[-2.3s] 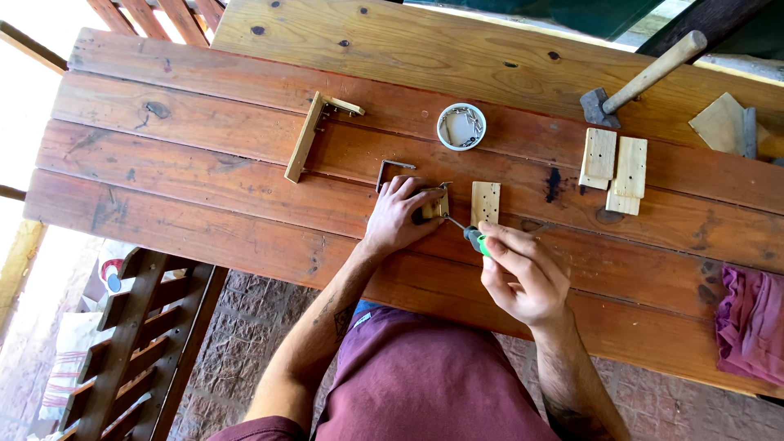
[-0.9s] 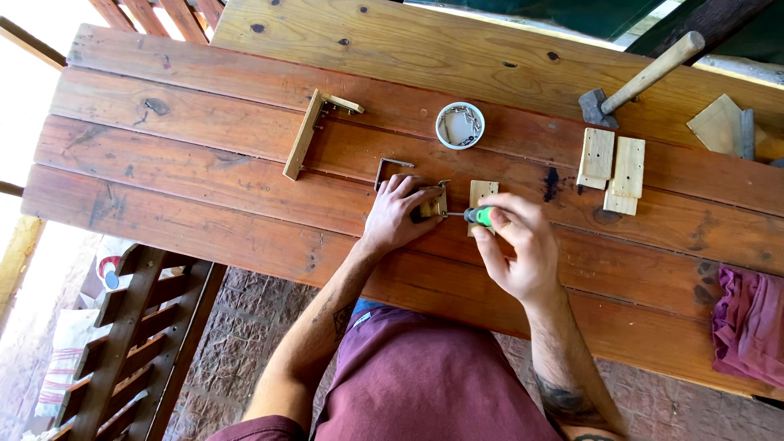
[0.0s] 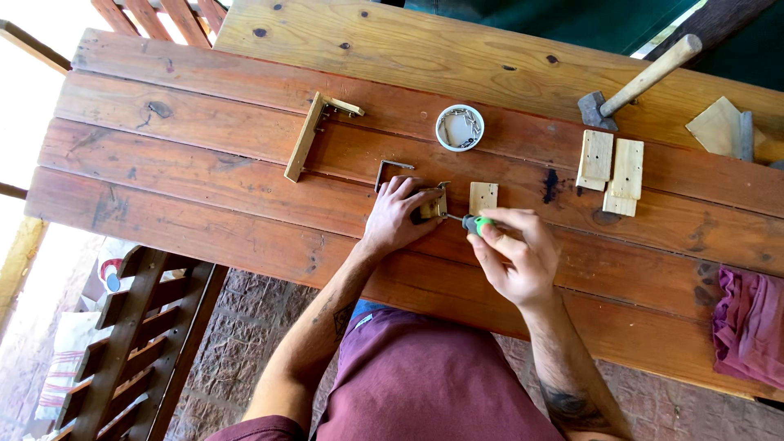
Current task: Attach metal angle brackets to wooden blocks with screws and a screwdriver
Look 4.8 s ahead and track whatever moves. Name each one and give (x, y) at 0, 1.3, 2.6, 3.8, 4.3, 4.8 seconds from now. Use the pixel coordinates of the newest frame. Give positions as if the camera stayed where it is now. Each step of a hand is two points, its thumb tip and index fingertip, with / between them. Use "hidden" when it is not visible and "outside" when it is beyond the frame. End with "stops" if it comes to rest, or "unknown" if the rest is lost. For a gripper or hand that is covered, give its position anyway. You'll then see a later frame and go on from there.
green and black screwdriver: (468, 222) (472, 213) (469, 214) (465, 210) (471, 207) (469, 202)
right hand: (475, 233)/(481, 225) (484, 220)/(490, 208) (473, 219)/(487, 205) (475, 219)/(473, 203) (479, 212)/(484, 194) (471, 209)/(481, 187)

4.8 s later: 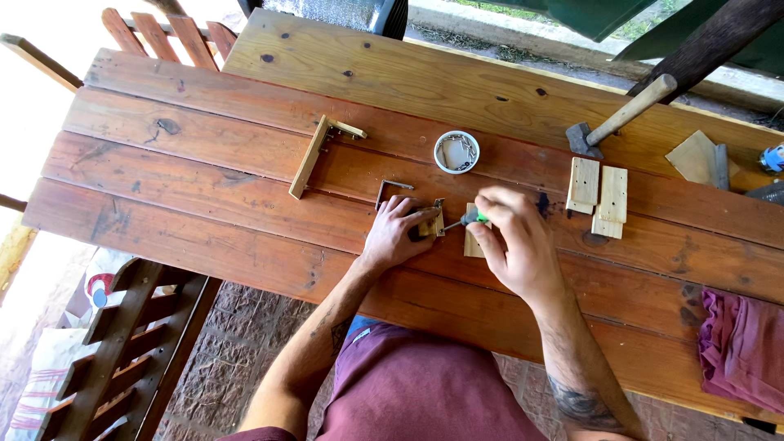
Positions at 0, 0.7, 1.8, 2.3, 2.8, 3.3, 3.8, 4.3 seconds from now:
green and black screwdriver: (467, 219) (467, 216) (465, 218) (465, 213) (470, 206) (570, 212) (561, 236) (561, 235)
right hand: (468, 226)/(478, 205) (480, 214)/(473, 208) (466, 221)/(469, 211) (466, 216)/(473, 200) (473, 200)/(481, 186) (603, 229)/(627, 226) (568, 259)/(585, 253) (466, 247)/(477, 232)

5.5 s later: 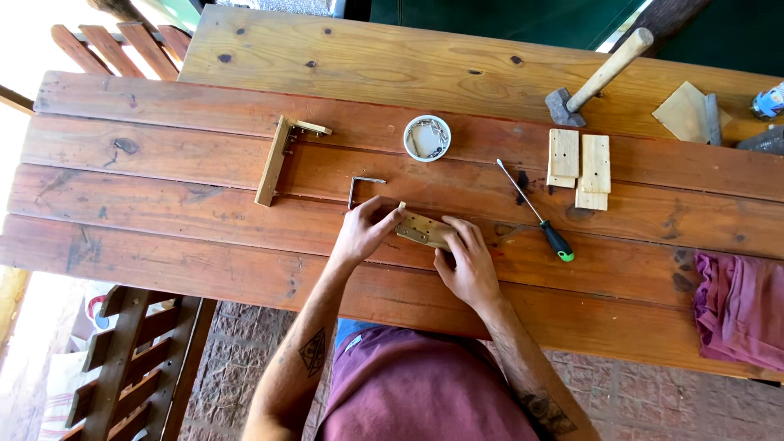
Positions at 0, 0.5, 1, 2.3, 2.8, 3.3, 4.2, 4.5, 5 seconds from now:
small wooden block with angle bracket: (402, 216) (377, 204) (391, 199) (400, 215) (417, 218) (437, 214) (433, 208) stops
left hand: (406, 210)/(403, 204) (378, 196)/(382, 191) (397, 196)/(398, 188) (402, 205)/(407, 200) (424, 212)/(425, 212) (433, 209)/(434, 208) (421, 244)/(425, 216) stops
right hand: (441, 249)/(437, 235) (456, 228)/(453, 209) (447, 248)/(447, 214) (428, 245)/(429, 229) (424, 261)/(429, 246) (428, 252)/(427, 244) stops

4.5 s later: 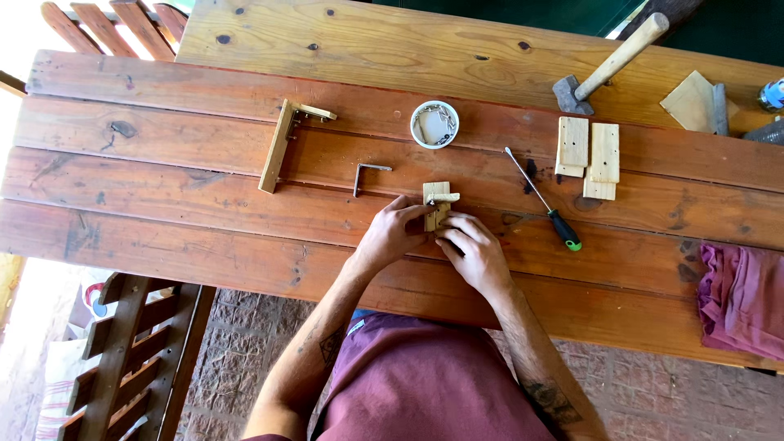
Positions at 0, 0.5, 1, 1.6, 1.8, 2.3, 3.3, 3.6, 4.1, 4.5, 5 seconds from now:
small metal screw: hidden hidden hidden hidden hidden hidden (445, 110) (446, 182) (427, 211) hidden hidden
left hand: (430, 235)/(435, 208) (431, 237)/(435, 206) (431, 230)/(434, 204) (432, 230)/(434, 202) (432, 229)/(435, 202) (429, 230)/(431, 204) (427, 229)/(431, 205) (429, 229)/(431, 203) (427, 227)/(427, 202) (427, 228)/(428, 203) (426, 215)/(431, 203)
right hand: (438, 238)/(439, 232) (439, 241)/(440, 236) (438, 239)/(439, 236) (440, 240)/(437, 238) (440, 240)/(436, 237) (461, 187)/(459, 182) (446, 115)/(449, 110) (457, 178)/(453, 167) (432, 213)/(431, 210) (434, 216)/(431, 215) (435, 219)/(432, 211)

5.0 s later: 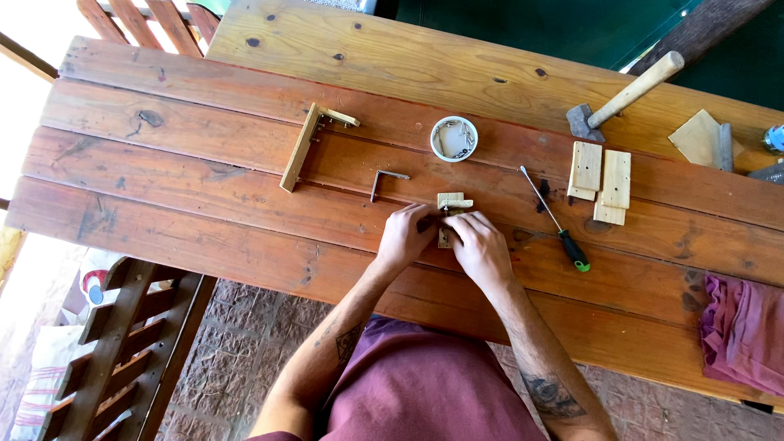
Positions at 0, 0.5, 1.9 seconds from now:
green and black screwdriver: (557, 225) (557, 225) (482, 218)
right hand: (448, 230)/(446, 222) (496, 232)/(494, 219) (504, 225)/(516, 198)

